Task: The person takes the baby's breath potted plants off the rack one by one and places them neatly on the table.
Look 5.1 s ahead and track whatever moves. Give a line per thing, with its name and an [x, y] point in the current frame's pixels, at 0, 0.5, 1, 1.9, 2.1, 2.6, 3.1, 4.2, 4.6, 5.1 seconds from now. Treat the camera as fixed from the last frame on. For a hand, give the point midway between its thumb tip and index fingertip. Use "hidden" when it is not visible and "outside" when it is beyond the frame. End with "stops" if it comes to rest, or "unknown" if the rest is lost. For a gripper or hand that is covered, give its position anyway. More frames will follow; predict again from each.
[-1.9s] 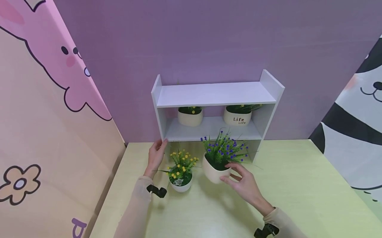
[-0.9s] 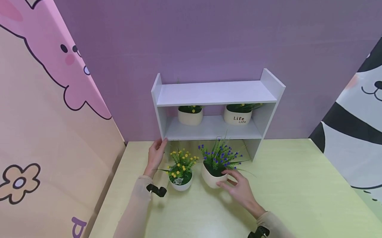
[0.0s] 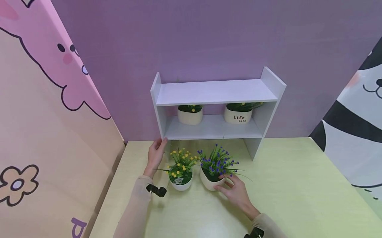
right hand: [223, 180] [224, 179] [226, 178] [239, 161] [240, 156] [238, 146] [233, 136] [220, 121] [215, 119] [208, 116]

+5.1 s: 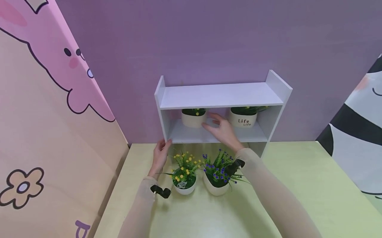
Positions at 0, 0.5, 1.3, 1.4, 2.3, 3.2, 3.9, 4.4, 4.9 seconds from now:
yellow flower plant in plain oval pot: [194, 116] [194, 116] [199, 120] [199, 121] [204, 125] [210, 128] [216, 131] [221, 132] [227, 133]
right hand: [212, 119] [207, 118] [209, 120] [210, 119] [215, 125] [222, 128] [230, 130] [235, 133] [241, 134]

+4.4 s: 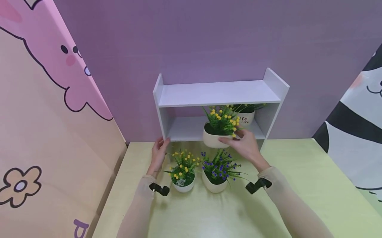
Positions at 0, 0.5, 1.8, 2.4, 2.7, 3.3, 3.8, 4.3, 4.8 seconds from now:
yellow flower plant in plain oval pot: [219, 130] [225, 131] [239, 134] [246, 138] [249, 140] [252, 150] [254, 156] [255, 164] [254, 169]
right hand: [233, 130] [239, 132] [250, 136] [260, 141] [264, 143] [266, 152] [266, 159] [267, 166] [265, 171]

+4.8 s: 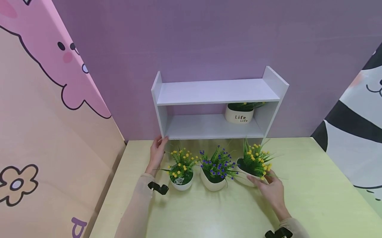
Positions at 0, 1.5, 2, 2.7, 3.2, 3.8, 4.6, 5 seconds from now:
right hand: [263, 170] [260, 171] [260, 172] [265, 168] [268, 155] [263, 133] [258, 121] [257, 119]

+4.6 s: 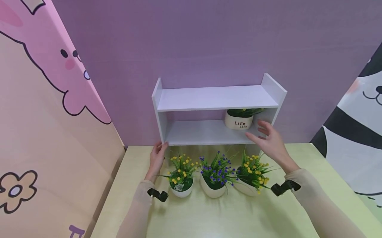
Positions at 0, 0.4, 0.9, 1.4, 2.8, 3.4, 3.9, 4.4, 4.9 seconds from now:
yellow flower plant in 'Life' pot: [239, 118] [239, 118] [239, 118] [239, 118] [240, 118] [239, 119] [240, 121] [241, 125] [242, 126]
right hand: [257, 126] [256, 124] [255, 121] [251, 119] [248, 115] [248, 115] [247, 120] [248, 124] [250, 127]

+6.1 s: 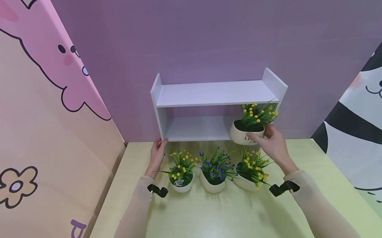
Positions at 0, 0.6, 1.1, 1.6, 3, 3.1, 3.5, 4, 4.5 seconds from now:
yellow flower plant in 'Life' pot: [249, 127] [254, 130] [260, 131] [268, 131] [293, 137] [293, 138] [293, 145] [292, 150] [291, 155]
right hand: [259, 128] [266, 130] [273, 131] [280, 132] [302, 142] [302, 144] [301, 148] [301, 154] [301, 158]

